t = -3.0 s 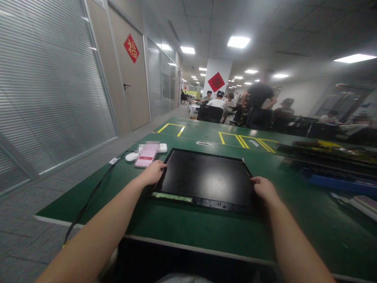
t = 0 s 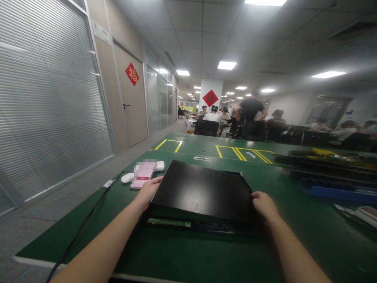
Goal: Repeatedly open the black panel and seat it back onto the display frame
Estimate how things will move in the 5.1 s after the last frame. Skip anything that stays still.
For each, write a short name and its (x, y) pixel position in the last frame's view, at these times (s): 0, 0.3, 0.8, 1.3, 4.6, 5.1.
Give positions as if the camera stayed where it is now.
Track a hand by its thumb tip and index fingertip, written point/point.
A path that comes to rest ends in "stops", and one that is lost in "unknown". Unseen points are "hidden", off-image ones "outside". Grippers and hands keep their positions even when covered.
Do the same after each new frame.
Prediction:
thin black panel: (204, 189) (205, 190) (206, 190) (208, 184) (269, 183) (271, 182)
right hand: (255, 202)/(249, 196) (255, 203)/(249, 198) (252, 201)/(250, 200) (251, 191)/(252, 191) (279, 196)/(285, 194) (280, 198)/(284, 195)

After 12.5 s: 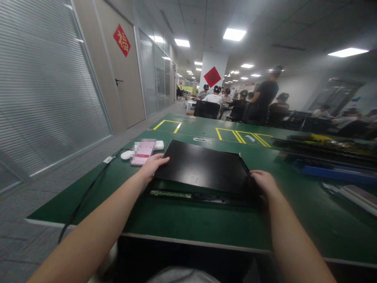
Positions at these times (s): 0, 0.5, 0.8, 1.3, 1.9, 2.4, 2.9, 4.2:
left hand: (171, 160)/(170, 156) (169, 160)/(170, 154) (169, 161)/(169, 154) (168, 161)/(168, 153) (168, 162)/(169, 154) (169, 162)/(169, 155) (170, 165)/(167, 161) (168, 169)/(165, 165)

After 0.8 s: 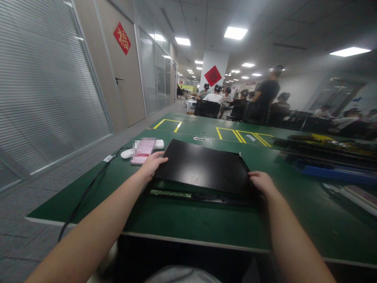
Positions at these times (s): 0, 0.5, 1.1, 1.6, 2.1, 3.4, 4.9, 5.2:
left hand: (169, 160)/(170, 153) (168, 160)/(168, 153) (168, 161)/(170, 153) (169, 161)/(170, 154) (170, 164)/(168, 161) (168, 169)/(165, 164) (177, 183)/(179, 169) (177, 184)/(179, 169)
right hand: (251, 180)/(247, 175) (253, 180)/(247, 175) (253, 181)/(247, 175) (253, 182)/(247, 175) (254, 182)/(248, 175) (254, 182)/(247, 174) (240, 178)/(234, 173) (241, 176)/(236, 173)

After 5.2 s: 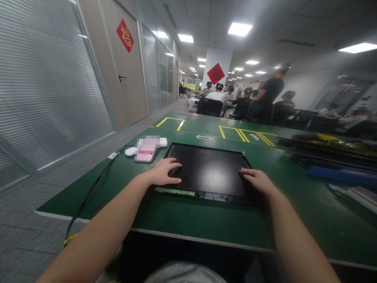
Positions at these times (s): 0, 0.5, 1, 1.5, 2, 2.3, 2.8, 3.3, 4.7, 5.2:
thin black panel: (207, 170) (207, 169) (208, 169) (208, 161) (208, 157) (208, 157) (208, 162) (206, 165) (207, 163) (209, 157)
black display frame with green circuit strip: (206, 172) (206, 172) (207, 172) (208, 164) (208, 160) (208, 160) (208, 165) (206, 168) (206, 172) (206, 172)
left hand: (180, 182)/(182, 167) (177, 176)/(178, 162) (164, 164)/(170, 157) (168, 157)/(167, 144) (168, 154)/(166, 143) (168, 155)/(166, 144) (170, 157)/(166, 146) (172, 160)/(170, 150) (175, 156)/(175, 145) (170, 152)/(168, 140)
right hand: (244, 175)/(239, 172) (251, 174)/(248, 168) (253, 177)/(248, 171) (257, 173)/(255, 161) (256, 172)/(259, 161) (256, 172)/(260, 161) (257, 169)/(257, 164) (254, 171)/(252, 167) (251, 169)/(251, 170) (256, 166)/(256, 164)

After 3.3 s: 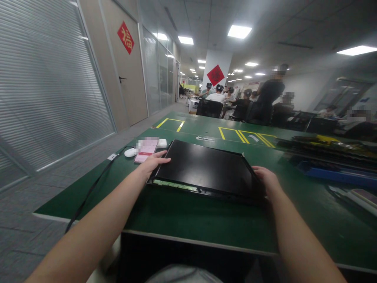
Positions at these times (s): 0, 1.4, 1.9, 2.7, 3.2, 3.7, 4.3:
thin black panel: (206, 166) (206, 164) (209, 158) (245, 154) (271, 161) stops
left hand: (172, 161)/(169, 151) (175, 157)/(175, 146) (169, 154)/(168, 141) (173, 163)/(173, 157) (174, 170)/(175, 163) (174, 171)/(176, 165) (175, 172)/(176, 166)
right hand: (254, 172)/(252, 168) (250, 171)/(251, 172) (256, 168)/(256, 166) (282, 167)/(282, 165) (291, 172)/(296, 172) (281, 173)/(287, 172) (275, 176)/(282, 175)

